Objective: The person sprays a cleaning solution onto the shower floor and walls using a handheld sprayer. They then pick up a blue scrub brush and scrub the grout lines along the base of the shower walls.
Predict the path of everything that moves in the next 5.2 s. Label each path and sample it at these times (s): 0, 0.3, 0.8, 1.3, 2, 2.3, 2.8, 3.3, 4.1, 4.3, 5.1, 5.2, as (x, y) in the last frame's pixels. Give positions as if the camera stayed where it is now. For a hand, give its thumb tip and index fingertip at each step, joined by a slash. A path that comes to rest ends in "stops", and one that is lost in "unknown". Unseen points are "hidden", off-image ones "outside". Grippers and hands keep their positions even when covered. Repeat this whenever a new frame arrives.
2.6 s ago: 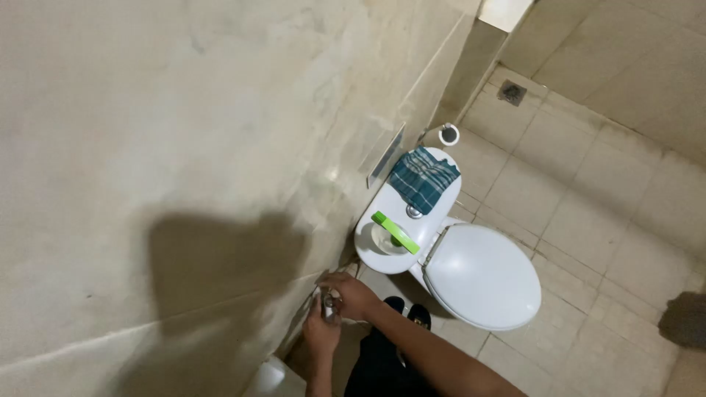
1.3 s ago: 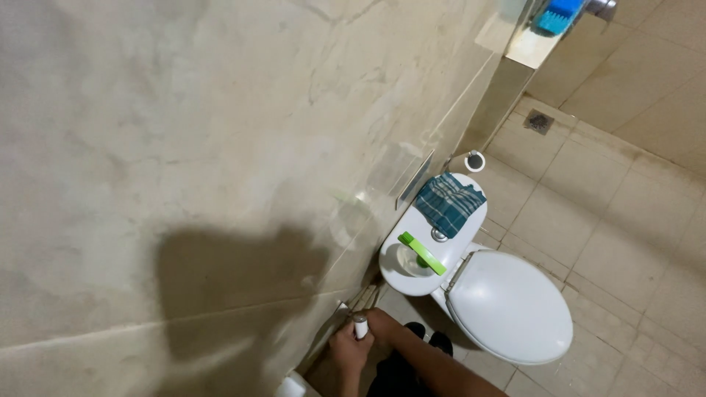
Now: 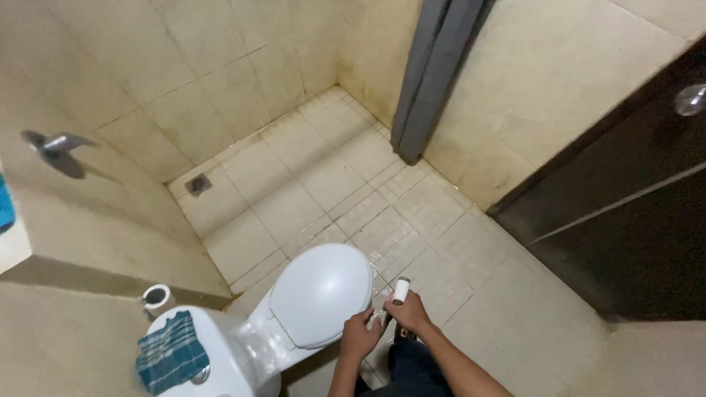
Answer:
white handheld bidet sprayer with hose: (400, 292) (431, 247) (459, 186) (352, 189) (274, 162) (267, 142) (271, 113) (256, 101) (199, 81) (190, 77) (161, 69) (149, 70)
left hand: (379, 319)/(371, 307) (412, 293)/(404, 276) (430, 234)/(422, 222) (356, 234)/(356, 240) (295, 195)/(303, 206) (296, 173)/(303, 187) (310, 150)/(313, 158) (292, 139)/(296, 146) (229, 111)/(233, 116) (217, 102)/(221, 104) (185, 93)/(192, 99) (175, 95)/(182, 102)
right hand: (387, 299)/(393, 305) (416, 252)/(418, 254) (439, 191)/(444, 190) (341, 204)/(344, 196) (270, 171)/(271, 169) (265, 147)/(267, 146) (258, 106)/(269, 108) (242, 90)/(254, 94) (186, 78)/(196, 82) (181, 78)/(190, 79) (150, 72)/(162, 77) (135, 69)/(148, 70)

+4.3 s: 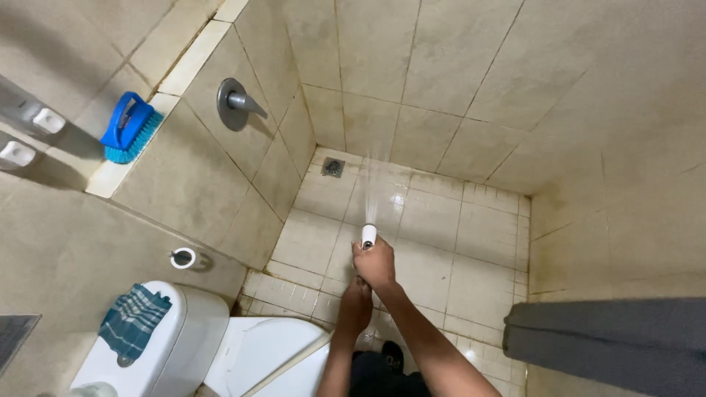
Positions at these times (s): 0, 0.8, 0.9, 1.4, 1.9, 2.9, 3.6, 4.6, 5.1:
white handheld bidet sprayer with hose: (368, 237) (365, 183) (357, 172) (337, 152) (335, 167) (345, 180) (343, 188) (346, 183) (354, 183)
left hand: (365, 281)/(370, 279) (360, 221)/(361, 227) (353, 210)/(354, 216) (326, 187)/(331, 193) (326, 202)/(330, 204) (335, 209)/(341, 195) (340, 220)/(344, 211) (346, 208)/(351, 204) (346, 208)/(351, 198)
right hand: (355, 243)/(362, 247) (349, 185)/(355, 197) (343, 170)/(352, 178) (321, 140)/(324, 154) (320, 153)/(322, 164) (333, 173)/(337, 182) (331, 177)/(335, 184) (336, 172)/(338, 183) (345, 176)/(346, 187)

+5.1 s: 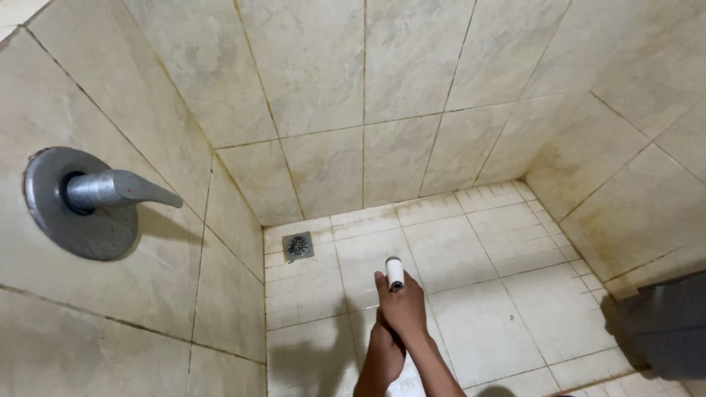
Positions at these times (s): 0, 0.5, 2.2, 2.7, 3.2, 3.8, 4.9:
white handheld bidet sprayer with hose: (395, 275) (405, 269) (376, 270) (360, 279) (363, 270) (354, 268) (345, 287)
left hand: (404, 325)/(400, 302) (423, 324)/(414, 298) unknown
right hand: (378, 274)/(389, 289) (391, 269)/(401, 283) (361, 274)/(372, 285) (346, 284)/(357, 291) (349, 274)/(361, 284) (339, 276)/(352, 284) (332, 298)/(343, 304)

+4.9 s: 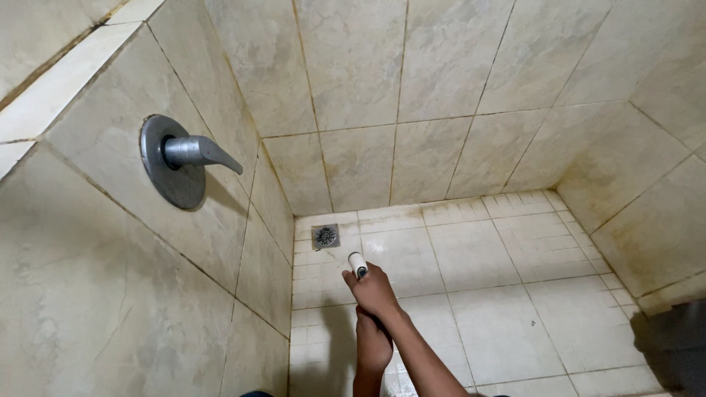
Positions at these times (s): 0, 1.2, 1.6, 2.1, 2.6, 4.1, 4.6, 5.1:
white handheld bidet sprayer with hose: (359, 266) (417, 283) (432, 284) (457, 286) (484, 288) (525, 291) (517, 285) (508, 286)
left hand: (387, 312)/(374, 299) (429, 334)/(420, 321) (445, 338)/(433, 322) (464, 343)/(455, 328) (489, 344)/(479, 329) (529, 351)/(523, 330) (520, 344)/(511, 324) (499, 341)/(495, 332)
right hand: (346, 273)/(355, 280) (404, 285)/(411, 298) (417, 285)/(425, 299) (441, 285)/(448, 299) (467, 286)/(474, 300) (506, 289)/(514, 302) (498, 283)/(505, 297) (490, 285)/(490, 301)

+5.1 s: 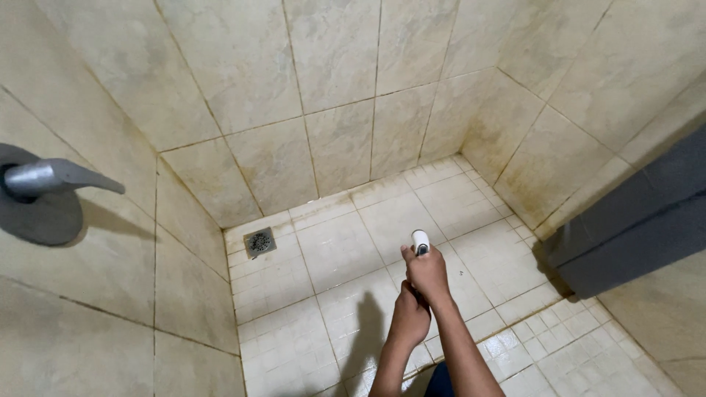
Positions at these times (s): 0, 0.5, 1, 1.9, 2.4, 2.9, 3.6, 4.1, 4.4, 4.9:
white handheld bidet sprayer with hose: (420, 244) (400, 246) (385, 250) (372, 254) (367, 257) (367, 257) (363, 256) (345, 260) (346, 264) (372, 257)
left hand: (423, 295)/(419, 288) (410, 296)/(405, 285) (397, 300)/(391, 291) (388, 302)/(382, 294) (383, 306)/(376, 297) (382, 306)/(377, 299) (377, 302)/(370, 296) (375, 300)/(361, 294) (375, 301)/(364, 297) (395, 305)/(380, 291)
right hand: (404, 247)/(408, 262) (385, 252)/(392, 264) (370, 257)/(378, 269) (358, 262)/(366, 272) (352, 266)/(359, 275) (354, 266)/(361, 276) (350, 265)/(356, 275) (333, 271)/(343, 276) (334, 273)/(343, 278) (359, 265)/(365, 271)

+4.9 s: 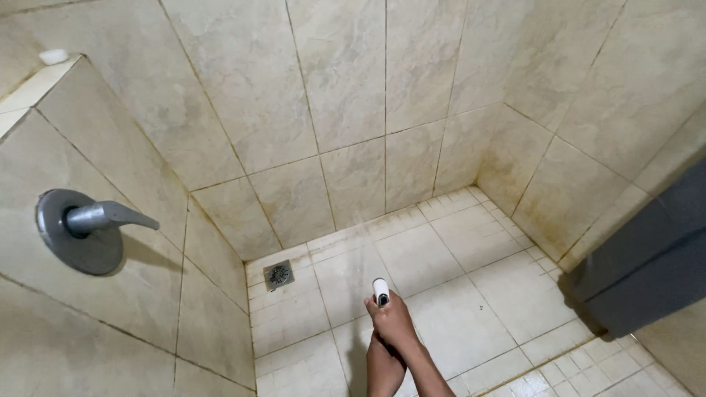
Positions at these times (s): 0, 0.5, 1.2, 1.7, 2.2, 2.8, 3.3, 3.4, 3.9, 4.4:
white handheld bidet sprayer with hose: (381, 292) (382, 291) (383, 288) (399, 287) stops
left hand: (406, 341)/(390, 327) (407, 339)/(392, 323) (409, 332)/(398, 317) (418, 339)/(410, 331) stops
right hand: (368, 300)/(374, 306) (370, 299)/(375, 303) (371, 295)/(378, 298) (386, 294)/(390, 298) (384, 295)/(391, 299) (386, 296)/(390, 300) stops

